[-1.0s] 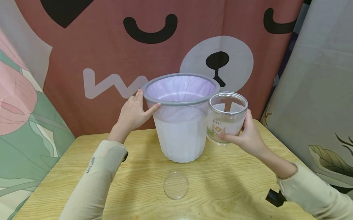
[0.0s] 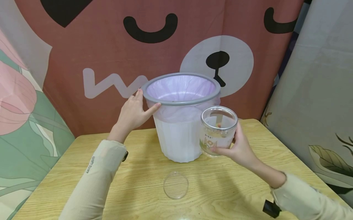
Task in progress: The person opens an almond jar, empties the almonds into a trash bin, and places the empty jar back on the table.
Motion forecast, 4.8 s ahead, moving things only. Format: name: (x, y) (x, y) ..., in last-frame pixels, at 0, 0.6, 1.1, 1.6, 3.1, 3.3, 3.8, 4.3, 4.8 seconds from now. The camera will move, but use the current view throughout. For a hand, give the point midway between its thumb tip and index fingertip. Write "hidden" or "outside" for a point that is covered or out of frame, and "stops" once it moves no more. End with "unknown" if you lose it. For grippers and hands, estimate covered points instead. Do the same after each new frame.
clear plastic almond jar: (217, 131) (213, 139) (211, 145) (210, 150) (208, 162) (207, 164) (207, 166) (207, 167) (205, 167)
right hand: (219, 134) (215, 141) (213, 146) (212, 152) (210, 163) (210, 164) (210, 167) (209, 168) (207, 169)

